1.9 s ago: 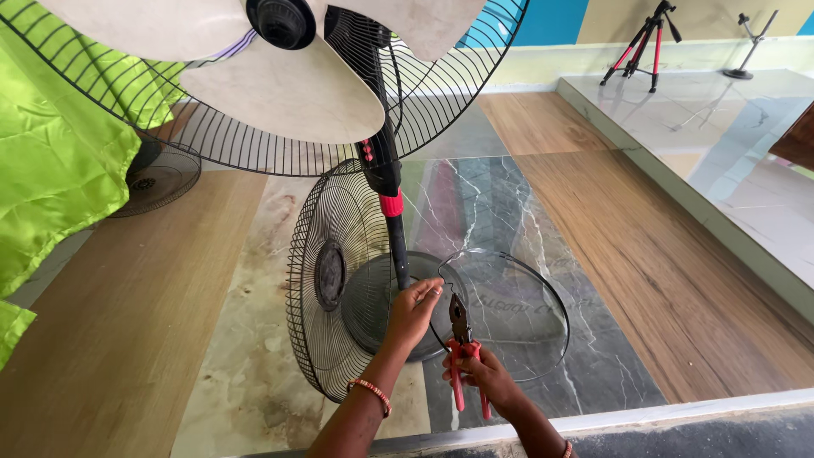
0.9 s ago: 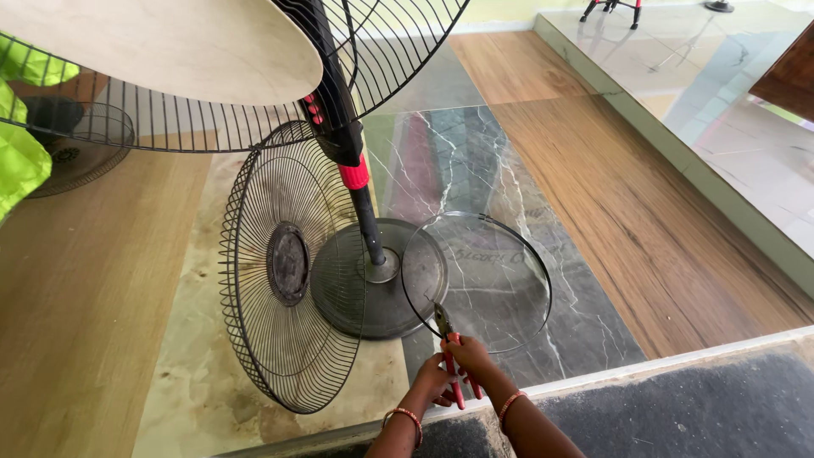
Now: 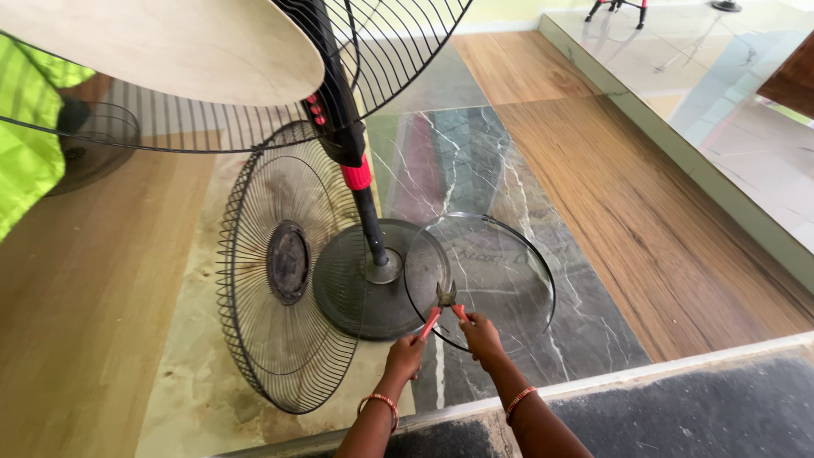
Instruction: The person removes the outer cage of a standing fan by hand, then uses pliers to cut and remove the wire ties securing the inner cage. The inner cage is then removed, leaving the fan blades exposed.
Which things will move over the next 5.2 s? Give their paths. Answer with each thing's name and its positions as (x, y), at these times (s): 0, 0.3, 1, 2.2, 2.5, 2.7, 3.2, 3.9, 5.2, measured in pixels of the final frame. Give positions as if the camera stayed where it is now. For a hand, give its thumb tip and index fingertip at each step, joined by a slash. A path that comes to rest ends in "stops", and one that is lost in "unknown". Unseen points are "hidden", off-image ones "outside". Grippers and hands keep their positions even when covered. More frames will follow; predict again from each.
red-handled pliers: (445, 313) (423, 297) (441, 325) (478, 314) (501, 304) (530, 289) (553, 291) (459, 350) (317, 295)
black wire front fan cage: (290, 265) (290, 265) (290, 265) (390, 272) (407, 271) (398, 265) (340, 322) (316, 283) (325, 272)
standing fan with white blades and rear cage: (322, 92) (322, 92) (322, 92) (322, 92) (322, 79) (320, 82) (308, 82) (310, 82) (295, 89)
left hand: (425, 337)/(424, 341) (408, 322)/(405, 328) (360, 365)/(360, 354) (295, 186)/(274, 153) (307, 147)/(320, 145) (290, 156)/(286, 172) (229, 179)/(228, 208) (273, 241)/(218, 223) (248, 272)/(218, 245)
right hand: (460, 319)/(463, 315) (438, 312)/(439, 310) (430, 353)/(426, 345) (467, 358)/(467, 344) (491, 347)/(494, 333) (506, 322)/(507, 312) (520, 317)/(520, 312) (447, 399)/(446, 378) (356, 344)/(340, 302)

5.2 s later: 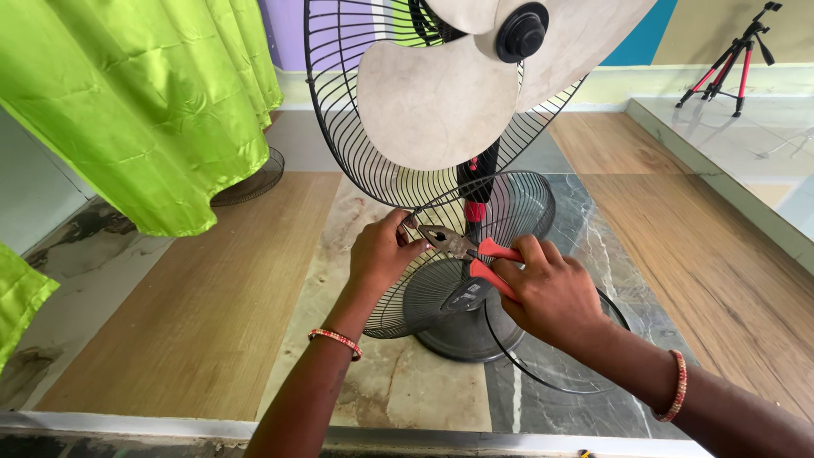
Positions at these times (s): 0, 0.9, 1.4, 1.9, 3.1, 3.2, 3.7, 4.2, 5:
red-handled pliers: (481, 257) (466, 265) (465, 256) (458, 250) (467, 233) (466, 233) (466, 230) (470, 227) (464, 242)
right hand: (502, 293)/(496, 263) (468, 331)/(487, 277) (469, 310)/(489, 257) (459, 312)/(472, 221) (478, 256)/(471, 200) (476, 254)/(471, 196) (473, 251)/(468, 192) (473, 249)/(464, 201) (464, 259)/(469, 246)

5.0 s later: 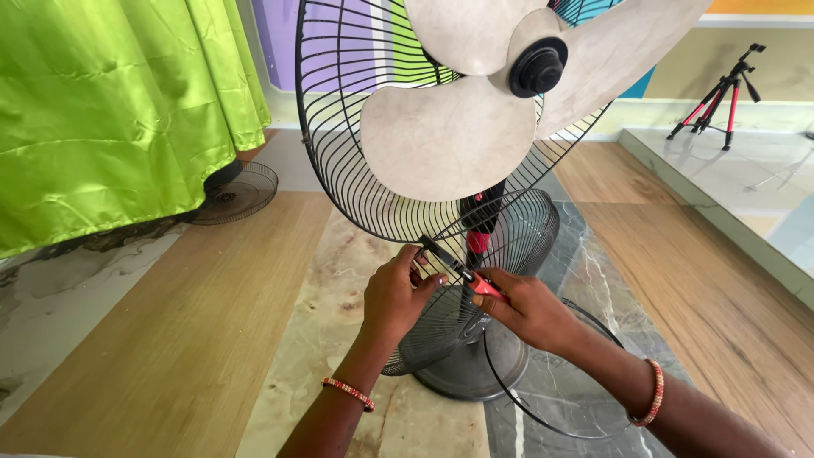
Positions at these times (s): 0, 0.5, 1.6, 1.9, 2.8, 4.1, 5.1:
red-handled pliers: (476, 280) (477, 289) (513, 289) (506, 273) (492, 265) (485, 255) (403, 406)
black wire front fan cage: (471, 288) (469, 296) (469, 285) (465, 282) (458, 289) (460, 303) (484, 294)
left hand: (445, 278)/(422, 262) (442, 277)/(420, 262) (446, 277)/(424, 262) (447, 277)/(423, 264) (446, 280)/(421, 269) (444, 281)/(418, 272) (466, 276)/(440, 264)
right hand: (476, 300)/(480, 283) (481, 297)/(471, 301) (518, 326)/(520, 265) (512, 302)/(515, 248) (488, 308)/(510, 247) (498, 279)/(494, 226) outside/(408, 419)

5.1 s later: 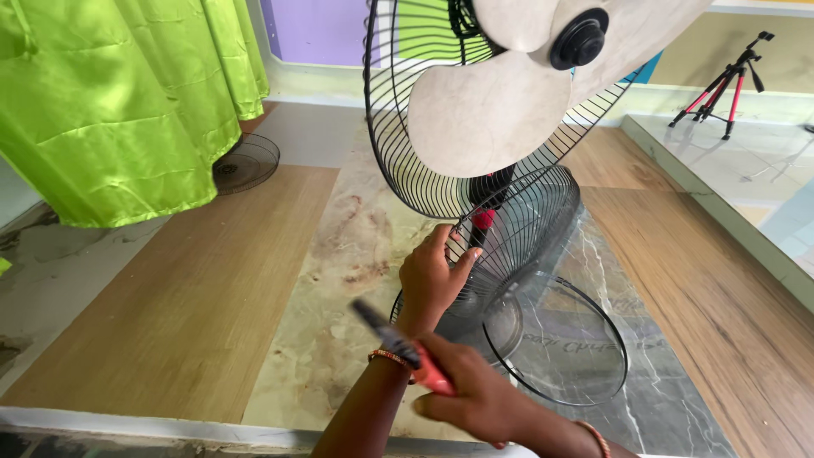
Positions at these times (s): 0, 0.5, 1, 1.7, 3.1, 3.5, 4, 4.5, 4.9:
red-handled pliers: (420, 363) (498, 347) (507, 357) (498, 370) (513, 270) (503, 290) (488, 275) (473, 288) (465, 293)
black wire front fan cage: (496, 265) (490, 277) (470, 276) (466, 273) (472, 284) (472, 286) (472, 281) (468, 277) (461, 270)
left hand: (479, 247)/(454, 235) (454, 233)/(448, 238) (449, 229)/(432, 223) (437, 224)/(421, 236) (435, 229)/(427, 239) stops
right hand: (427, 408)/(424, 374) (492, 379)/(492, 352) (501, 390)/(504, 358) (495, 404)/(498, 377) (506, 285)/(530, 266) (500, 288)/(533, 273) (493, 275)/(513, 265) (481, 294)/(478, 297) (466, 286)/(457, 298)

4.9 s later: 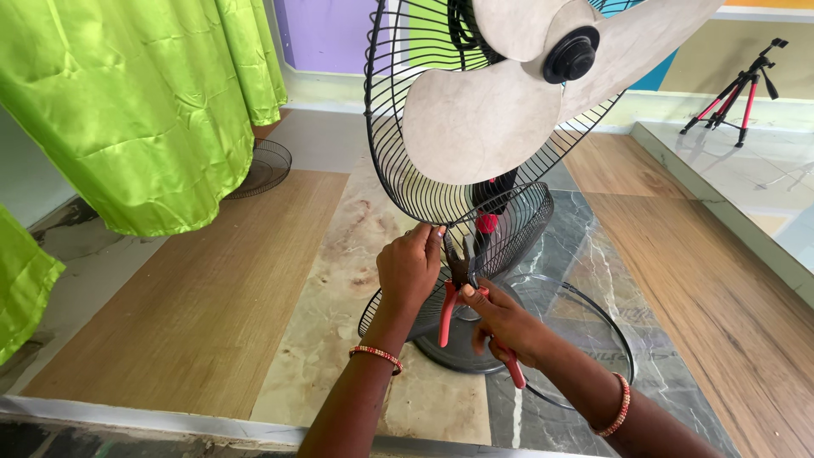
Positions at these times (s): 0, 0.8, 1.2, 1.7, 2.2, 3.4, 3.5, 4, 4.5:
red-handled pliers: (467, 293) (462, 295) (461, 292) (454, 319) (501, 306) (509, 346) (507, 348) (558, 314) (531, 254)
black wire front fan cage: (463, 270) (463, 273) (463, 274) (483, 286) (467, 281) (467, 283) (467, 282) (467, 287) (469, 292)
right hand: (468, 286)/(460, 298) (456, 288)/(453, 285) (455, 288)/(454, 279) (460, 309)/(453, 296) (530, 305)/(513, 305) (521, 362)/(491, 315) (545, 361)/(493, 302) (539, 332)/(536, 266) (505, 275)/(533, 224)

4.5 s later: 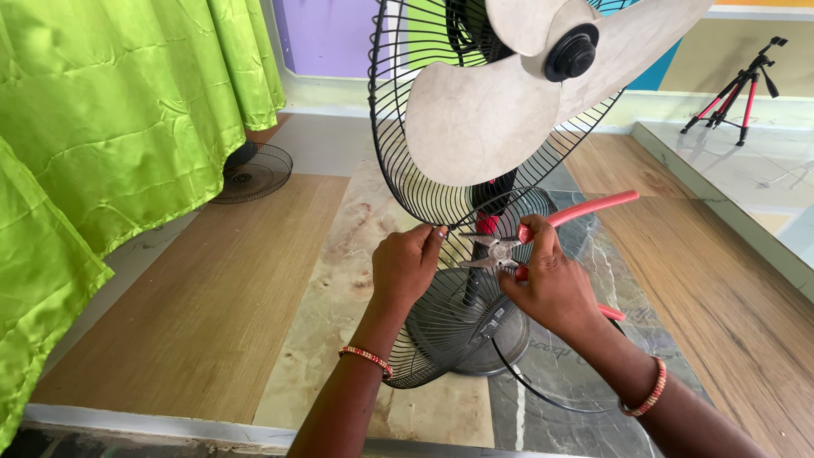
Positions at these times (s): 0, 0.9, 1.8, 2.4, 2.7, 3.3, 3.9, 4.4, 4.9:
red-handled pliers: (529, 253) (518, 239) (521, 231) (513, 231) (507, 228) (508, 222) (521, 285) (534, 341) (556, 344)
black wire front fan cage: (468, 293) (465, 298) (461, 296) (460, 295) (458, 297) (462, 297) (461, 271) (481, 274) (483, 265)
left hand: (444, 228)/(431, 248) (448, 229)/(437, 247) (442, 230)/(439, 237) (440, 238)/(438, 242) (440, 238)/(439, 242) (439, 237)/(439, 240) (424, 235)/(420, 224) (424, 216)/(435, 199) (466, 214)/(450, 198)
right hand: (504, 275)/(531, 224) (482, 253)/(517, 205) (486, 246)/(519, 198) (482, 241)/(519, 202) (481, 235)/(510, 201) (477, 226)/(505, 200) (508, 288)/(520, 262) (526, 332)/(517, 310) (574, 332)/(544, 314)

